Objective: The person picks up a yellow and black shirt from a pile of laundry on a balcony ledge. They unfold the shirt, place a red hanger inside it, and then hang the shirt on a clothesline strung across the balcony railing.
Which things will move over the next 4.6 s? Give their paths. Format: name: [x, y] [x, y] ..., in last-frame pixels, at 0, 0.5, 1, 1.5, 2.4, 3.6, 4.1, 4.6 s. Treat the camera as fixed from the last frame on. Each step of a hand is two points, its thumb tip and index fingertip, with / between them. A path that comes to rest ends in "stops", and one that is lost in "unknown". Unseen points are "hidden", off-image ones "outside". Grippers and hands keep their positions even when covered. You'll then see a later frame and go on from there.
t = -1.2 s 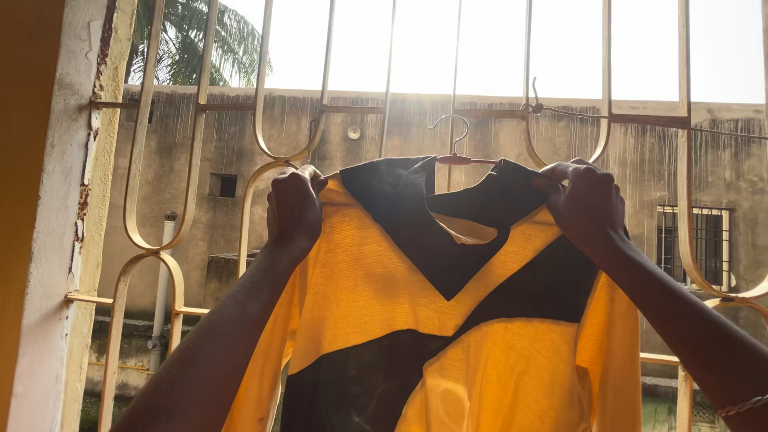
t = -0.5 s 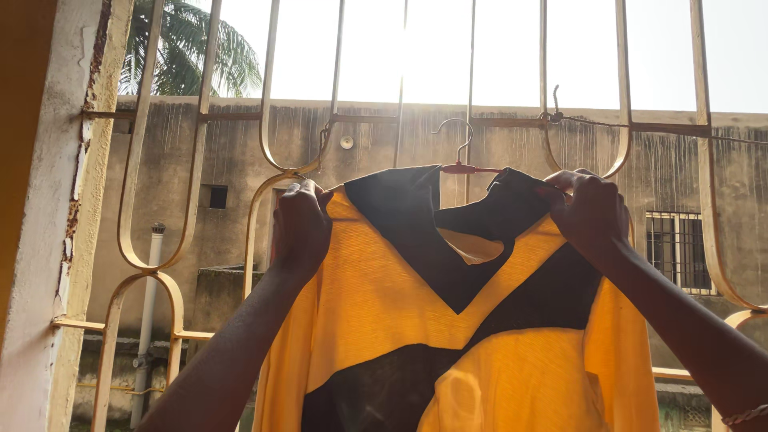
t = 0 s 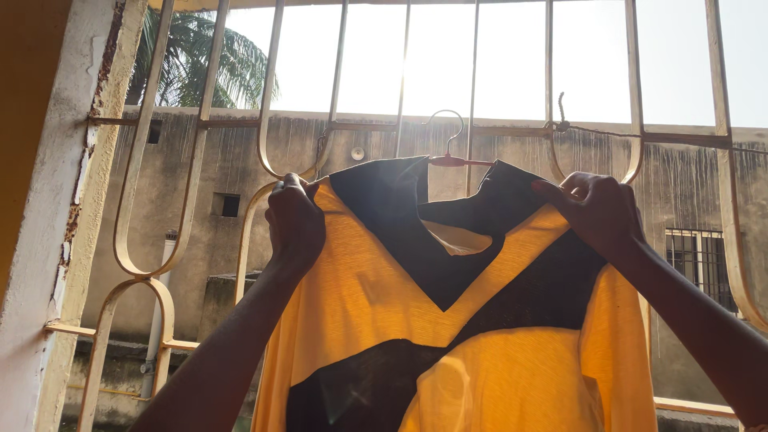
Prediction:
yellow and black shirt: [449, 324] [439, 318] [428, 307] [468, 298] [433, 308] [417, 307] [410, 311] [422, 339]
red hanger: [449, 161] [441, 162] [418, 161] [449, 158] [418, 165] [408, 161] [408, 165] [417, 187]
left hand: [312, 183]/[306, 190] [313, 185]/[304, 191] [309, 178]/[302, 173] [356, 187]/[345, 172] [309, 210]/[313, 197] [366, 204]/[345, 165] [388, 202]/[370, 160] [389, 209]/[393, 173]
right hand: [538, 190]/[563, 203] [541, 188]/[550, 187] [534, 185]/[544, 189] [583, 171]/[581, 169] [539, 195]/[531, 186] [414, 156]/[430, 133] [414, 156]/[432, 132] [446, 149]/[441, 143]

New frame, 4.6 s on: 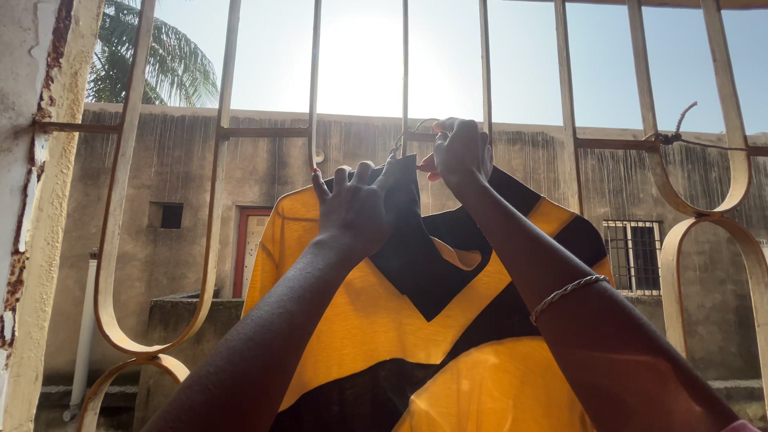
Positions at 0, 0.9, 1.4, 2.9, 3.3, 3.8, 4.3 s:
yellow and black shirt: [432, 338] [433, 333] [444, 329] [463, 351] [445, 352] [432, 359] [423, 373]
left hand: [387, 199]/[387, 160] [372, 181]/[370, 173] [378, 181]/[407, 156] [381, 191]/[392, 157] [415, 237]/[392, 188] [274, 266]/[260, 260] [281, 277]/[248, 241]
right hand: [442, 132]/[435, 126] [435, 125]/[460, 128] [416, 116]/[436, 117] [461, 159]/[471, 132] [511, 225]/[538, 182] [510, 239]/[543, 196] [504, 280]/[527, 235]

